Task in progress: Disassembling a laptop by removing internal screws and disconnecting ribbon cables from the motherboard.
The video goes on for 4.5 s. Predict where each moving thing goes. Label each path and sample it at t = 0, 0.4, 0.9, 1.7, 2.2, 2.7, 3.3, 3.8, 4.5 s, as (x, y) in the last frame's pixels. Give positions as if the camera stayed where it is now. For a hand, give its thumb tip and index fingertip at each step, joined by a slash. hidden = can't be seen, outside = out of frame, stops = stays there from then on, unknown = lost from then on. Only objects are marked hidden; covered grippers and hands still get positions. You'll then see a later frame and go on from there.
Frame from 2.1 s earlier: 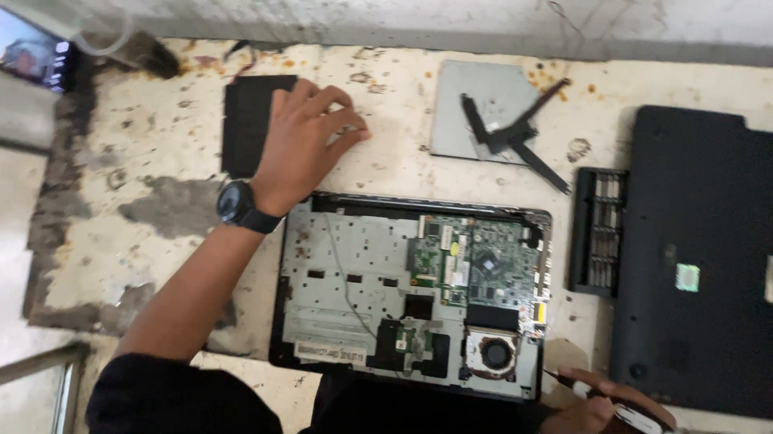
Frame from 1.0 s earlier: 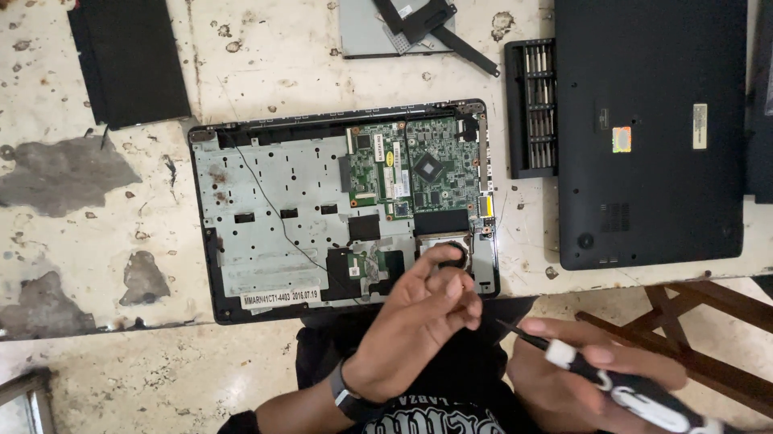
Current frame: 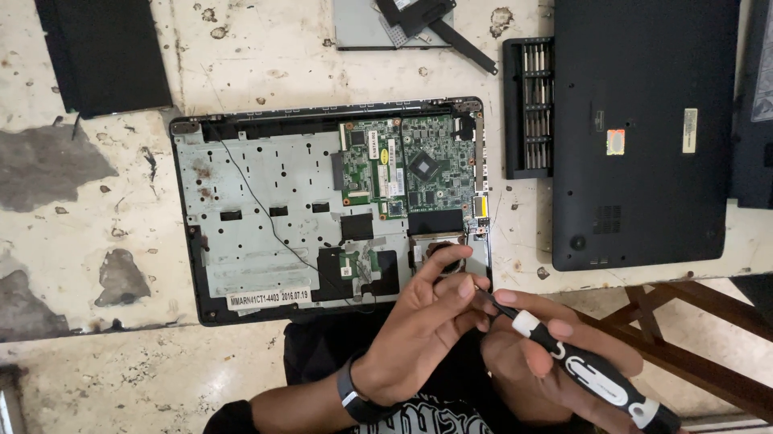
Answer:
black and white screwdriver: (580, 366) (574, 360) (574, 362) (565, 361) (568, 367) (564, 372) (567, 325) (530, 305) (498, 299)
left hand: (468, 286)/(474, 254) (466, 287)/(480, 267) (470, 297)/(479, 279) (464, 288)/(481, 294) (465, 290)/(482, 292) (464, 291)/(480, 293) (415, 368)/(439, 330) (419, 279)/(440, 252) (417, 279)/(435, 251)
right hand: (539, 365)/(632, 397) (534, 353)/(646, 416) (530, 371)/(540, 317) (528, 377)/(535, 321) (509, 369)/(536, 324) (537, 354)/(538, 327) (534, 311)/(634, 353) (501, 298)/(579, 330) (476, 303)/(535, 323)

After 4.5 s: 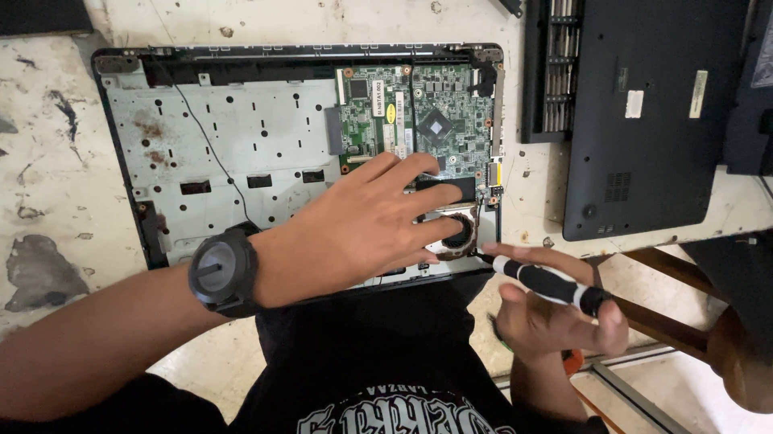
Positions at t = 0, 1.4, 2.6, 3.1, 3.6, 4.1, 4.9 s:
black and white screwdriver: (543, 282) (536, 302) (536, 300) (524, 301) (521, 294) (534, 272) outside
left hand: (430, 258)/(452, 226) (425, 263)/(460, 234) (424, 264)/(456, 234) (423, 262)/(456, 233) (422, 260)/(454, 230) (423, 268)/(449, 242) (429, 259)/(454, 235)
right hand: (507, 285)/(605, 313) (506, 297)/(595, 341) (500, 275)/(592, 337) (498, 288)/(563, 330) (499, 278)/(564, 328) (562, 278)/(514, 252) outside

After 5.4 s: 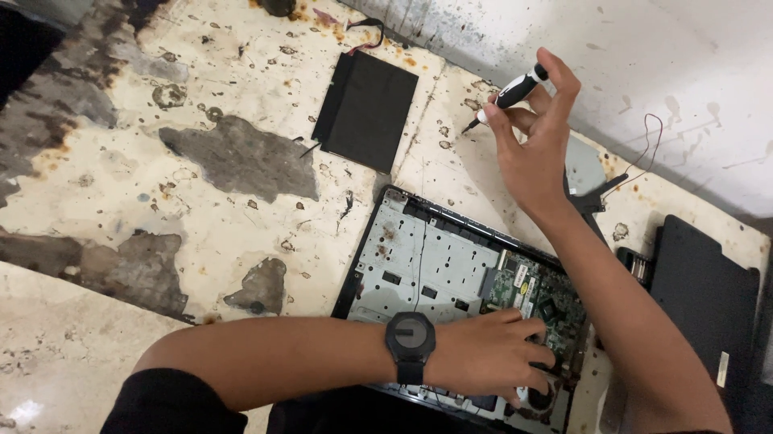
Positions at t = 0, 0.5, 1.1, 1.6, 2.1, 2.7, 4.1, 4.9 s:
black and white screwdriver: (511, 94) (708, 242) outside (607, 433) outside outside outside outside
tiny screw: (461, 134) (493, 268) (526, 410) (529, 402) (561, 415) (564, 407) hidden hidden
left hand: (517, 404)/(546, 391) (526, 389)/(559, 373) (527, 385)/(564, 371) (529, 382)/(565, 369) (562, 422)/(575, 412) (567, 407)/(565, 403) (534, 391)/(553, 373) (525, 387)/(544, 372)
right hand: (490, 102)/(541, 56) (666, 257)/(738, 253) (589, 428)/outside (586, 422)/outside outside outside outside outside

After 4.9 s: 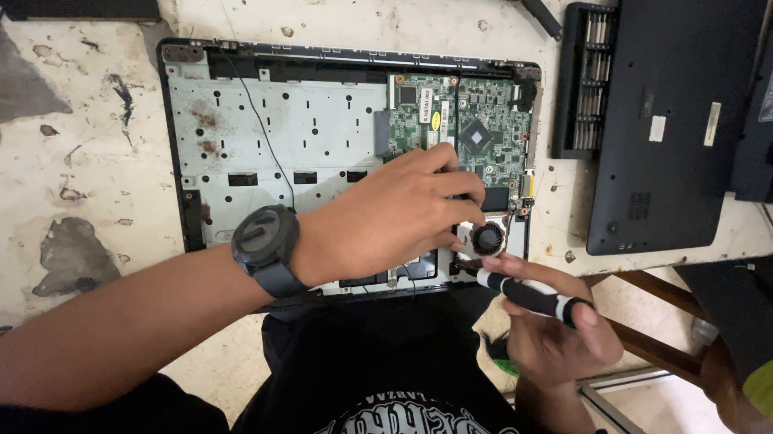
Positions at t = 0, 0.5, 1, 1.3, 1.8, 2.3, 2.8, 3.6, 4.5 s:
black and white screwdriver: (529, 295) (507, 303) (517, 296) (522, 295) (518, 305) (517, 303) (514, 306) (534, 327) (594, 212)
left hand: (457, 251)/(476, 226) (457, 249)/(474, 231) (457, 252)/(478, 230) (461, 249)/(482, 229) (466, 252)/(487, 227) (460, 247)/(488, 226) (490, 240)/(510, 216) (415, 356)/(388, 304) (437, 321)/(444, 277)
right hand: (512, 302)/(580, 317) (478, 294)/(537, 327) (486, 289)/(564, 317) (478, 297)/(567, 307) (476, 301)/(551, 309) (483, 297)/(554, 322) (486, 313)/(548, 323) (484, 317)/(561, 349) (573, 229)/(597, 187)

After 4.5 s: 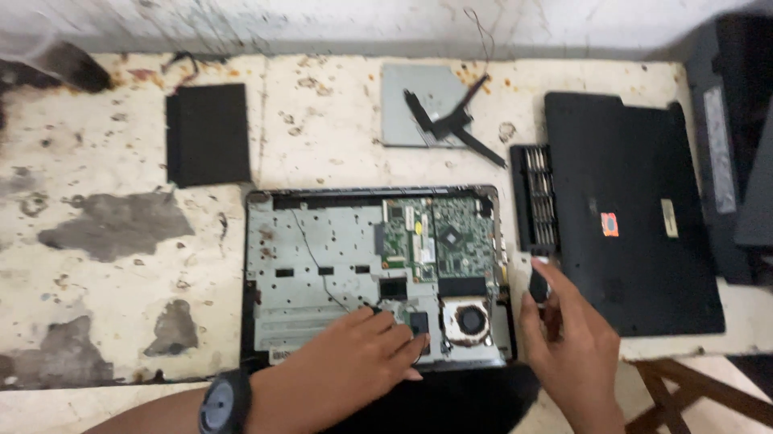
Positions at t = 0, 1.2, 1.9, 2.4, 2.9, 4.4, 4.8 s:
black and white screwdriver: (539, 285) (541, 314) (552, 313) (567, 319) (568, 279) (506, 213) (500, 211)
small silver heatsink: (440, 134) (440, 134) (419, 126) (457, 245) stops
black L-shaped speaker with wire: (443, 125) (452, 100) stops
left hand: (414, 374)/(422, 339) (451, 110)/(454, 92) (430, 141)/(415, 114) (463, 254)/(463, 232) (445, 250)/(447, 226) (421, 284)/(441, 243) (421, 285)/(446, 241)
right hand: (527, 300)/(536, 265) (522, 331)/(527, 316) (534, 334)/(543, 318) (563, 331)/(551, 311) (539, 301)/(518, 277) (477, 243)/(471, 220) (466, 238)/(466, 215)

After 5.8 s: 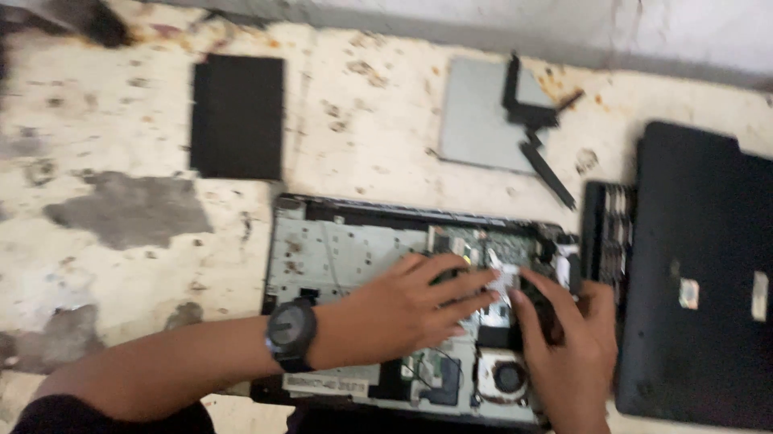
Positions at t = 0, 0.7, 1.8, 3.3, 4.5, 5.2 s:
black and white screwdriver: (565, 270) (465, 147) (313, 38) (593, 307) (617, 360) (578, 382)
small silver heatsink: (502, 280) (478, 292) (476, 289) (499, 272) stops
tiny screw: hidden hidden (299, 116) (511, 300) hidden (459, 318)
left hand: (458, 333)/(495, 296) (455, 357)/(486, 306) (456, 348)/(480, 300) (469, 347)/(502, 284) (488, 349)/(488, 305) (478, 334)/(479, 315)
right hand: (522, 294)/(527, 270) (444, 189)/(504, 85) (301, 59)/outside (573, 304)/(657, 304) (589, 347)/(695, 376) (542, 360)/(622, 388)

